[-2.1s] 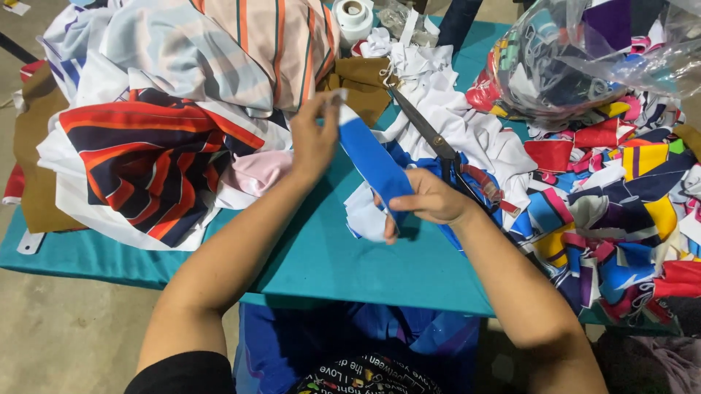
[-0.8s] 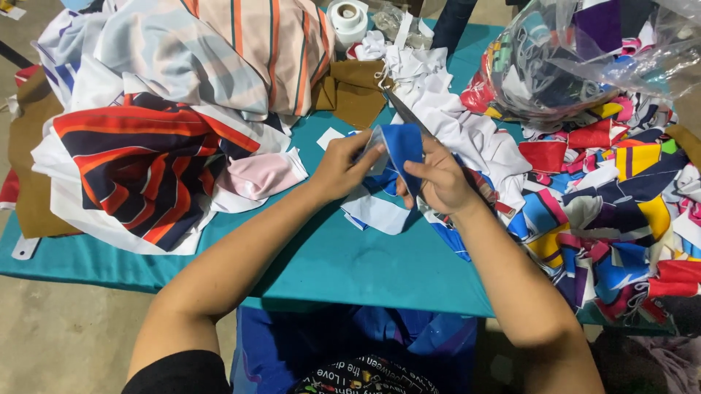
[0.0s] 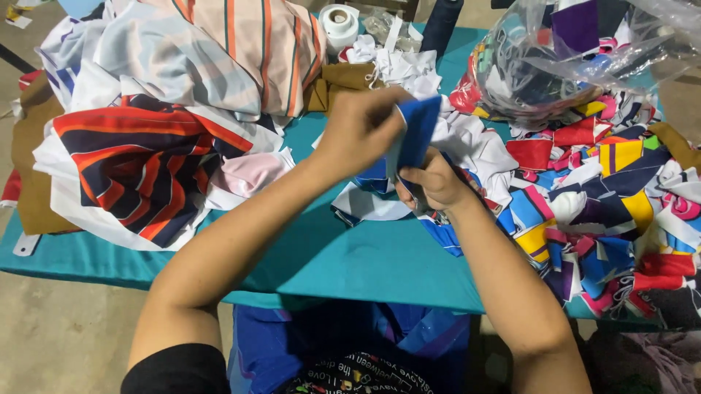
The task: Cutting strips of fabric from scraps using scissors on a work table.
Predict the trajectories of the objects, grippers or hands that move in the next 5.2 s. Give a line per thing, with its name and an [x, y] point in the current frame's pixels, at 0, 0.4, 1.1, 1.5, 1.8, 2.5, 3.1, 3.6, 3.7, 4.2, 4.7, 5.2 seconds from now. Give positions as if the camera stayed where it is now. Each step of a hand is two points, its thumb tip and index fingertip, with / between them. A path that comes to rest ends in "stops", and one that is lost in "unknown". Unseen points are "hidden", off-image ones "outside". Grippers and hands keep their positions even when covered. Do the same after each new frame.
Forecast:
blue and white fabric strip: [403, 148] [357, 120] [373, 174] [364, 170] [373, 167] stops
left hand: [399, 110]/[415, 103] [294, 64]/[304, 65] [374, 163]/[375, 156] [347, 157]/[348, 148] [376, 166]/[370, 167] [371, 157]/[360, 168] stops
right hand: [400, 166]/[398, 179] [397, 155]/[385, 147] [373, 174]/[372, 173] [370, 172]/[369, 174] [377, 166]/[375, 161] [373, 170]/[372, 158] stops

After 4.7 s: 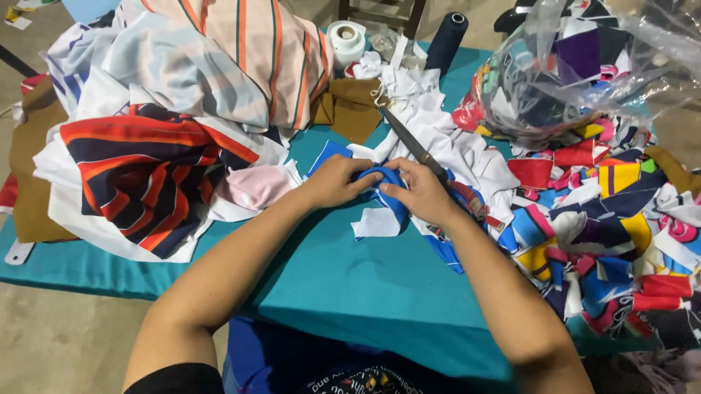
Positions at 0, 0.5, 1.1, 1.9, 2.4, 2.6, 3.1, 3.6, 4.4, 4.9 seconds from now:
blue and white fabric strip: [381, 181] [381, 181] [379, 180] [382, 170] [387, 191] [391, 190] [378, 192] [381, 200] [357, 191] [369, 183]
left hand: [381, 174]/[369, 183] [380, 174]/[370, 184] [380, 172]/[369, 185] [365, 175]/[380, 152] [378, 191]/[370, 193] [382, 191]/[379, 189] [361, 172]/[361, 180] [379, 198]/[376, 184] [354, 161]/[359, 164] [371, 176]/[371, 169]
right hand: [383, 184]/[381, 170] [382, 187]/[379, 173] [380, 188]/[377, 175] [407, 158]/[406, 156] [419, 172]/[433, 152] [431, 185]/[431, 146] [394, 194]/[392, 177] [402, 169]/[394, 163] [378, 203]/[382, 189] [406, 166]/[402, 162]

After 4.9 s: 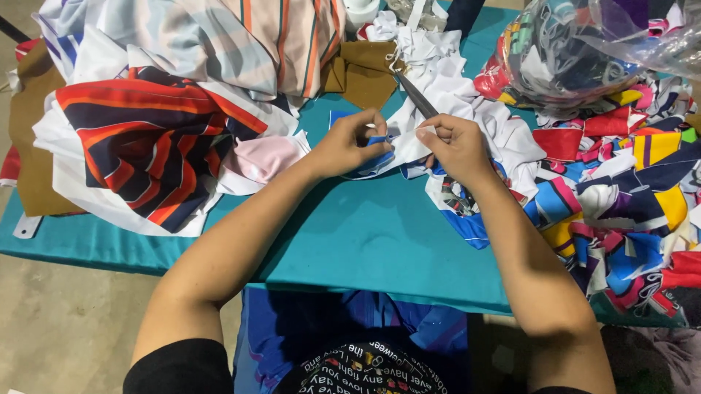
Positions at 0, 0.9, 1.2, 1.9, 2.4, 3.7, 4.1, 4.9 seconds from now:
blue and white fabric strip: [383, 153] [388, 155] [387, 156] [386, 157] [406, 131] [451, 162] [452, 166] [440, 169]
left hand: [385, 145]/[386, 138] [399, 152]/[395, 160] [394, 148]/[388, 164] [396, 149]/[391, 162] [381, 144]/[376, 155] [335, 140]/[327, 146] [346, 141]/[342, 138] [556, 219]/[582, 175]
right hand: [422, 136]/[418, 131] [408, 139]/[408, 136] [396, 152]/[402, 141] [406, 138]/[405, 136] [487, 101]/[486, 99] [580, 171]/[582, 180] [580, 176]/[582, 171] [581, 168]/[582, 168]

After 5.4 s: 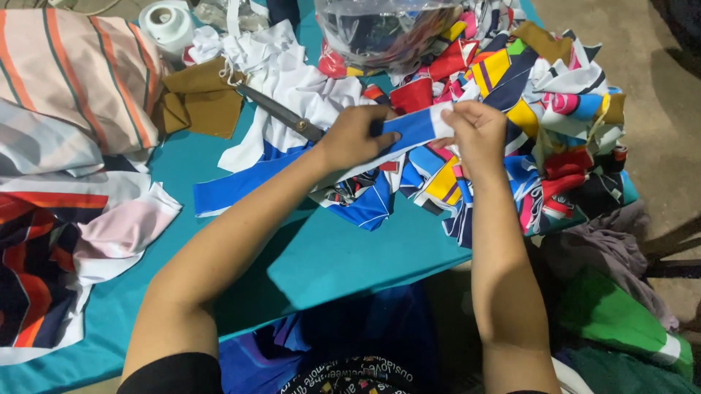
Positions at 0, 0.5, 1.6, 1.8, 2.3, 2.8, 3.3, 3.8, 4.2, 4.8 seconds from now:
blue and white fabric strip: [312, 162] [338, 154] [326, 170] [324, 169] [328, 167] [266, 190] [220, 206] [244, 204] [259, 197] [233, 206]
left hand: [400, 137]/[400, 124] [302, 169]/[301, 160] [208, 216]/[205, 200] [198, 213]/[196, 206] [199, 205]/[194, 198] [187, 205]/[190, 200] [193, 197]/[201, 208] [207, 201]/[194, 189] [209, 209]/[209, 181] [204, 203]/[201, 193]
right hand: [443, 111]/[441, 112] [446, 110]/[449, 108] [445, 111]/[443, 109] [447, 112]/[442, 115] [448, 103]/[447, 101] [305, 141]/[304, 131] [217, 197]/[214, 193] [234, 177]/[213, 176] [260, 153]/[245, 157] [235, 201]/[236, 205]

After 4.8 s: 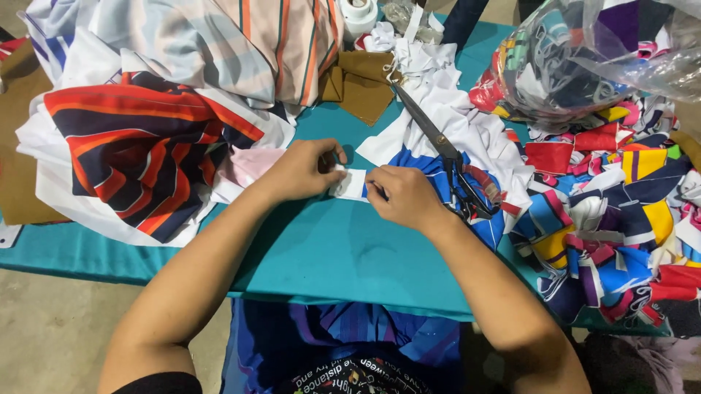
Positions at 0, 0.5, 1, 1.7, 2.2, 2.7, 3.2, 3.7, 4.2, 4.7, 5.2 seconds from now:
blue and white fabric strip: [366, 185] [382, 186] [389, 190] [360, 180] [354, 170] [363, 146] [367, 149] [383, 141] [379, 163] [355, 174] [359, 173]
left hand: [343, 172]/[342, 162] [348, 162]/[342, 159] [336, 186]/[338, 177] [345, 174]/[351, 167] [322, 140]/[326, 135] [319, 141]/[325, 132] [320, 142]/[325, 135] [330, 137]/[336, 133] [345, 154]/[349, 152] [353, 160]/[355, 159] [348, 153]/[351, 154]
right hand: [369, 182]/[369, 185] [403, 159]/[402, 162] [430, 179]/[425, 168] [367, 192]/[366, 180] [383, 187]/[377, 186] [403, 155]/[398, 153] [409, 157]/[404, 153] [429, 140]/[428, 139] [408, 147]/[409, 144] [366, 173]/[366, 163] [363, 180]/[381, 180]

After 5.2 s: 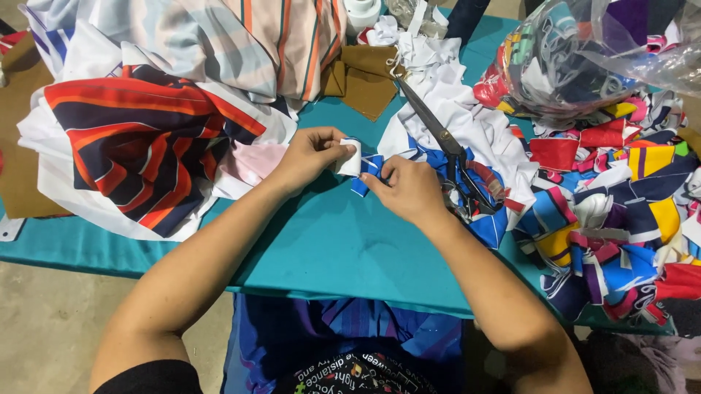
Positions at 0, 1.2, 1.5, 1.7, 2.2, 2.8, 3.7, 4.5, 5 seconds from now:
blue and white fabric strip: [361, 167] [382, 141] [386, 140] [386, 142] [374, 133] [356, 136] [341, 143] [339, 136] [340, 137]
left hand: [351, 148]/[353, 148] [333, 127]/[333, 131] [334, 129]/[335, 132] [335, 129]/[335, 130] [316, 110]/[318, 105] [298, 99]/[300, 93] [295, 97]/[302, 89] [282, 91]/[287, 84] [285, 93]/[290, 86]
right hand: [366, 175]/[384, 175] [437, 134]/[443, 128] [439, 147]/[443, 128] [443, 142]/[451, 118] [422, 147]/[420, 129] [407, 162]/[401, 147] [376, 176]/[377, 175] [377, 177]/[382, 177] [385, 177]/[382, 170]

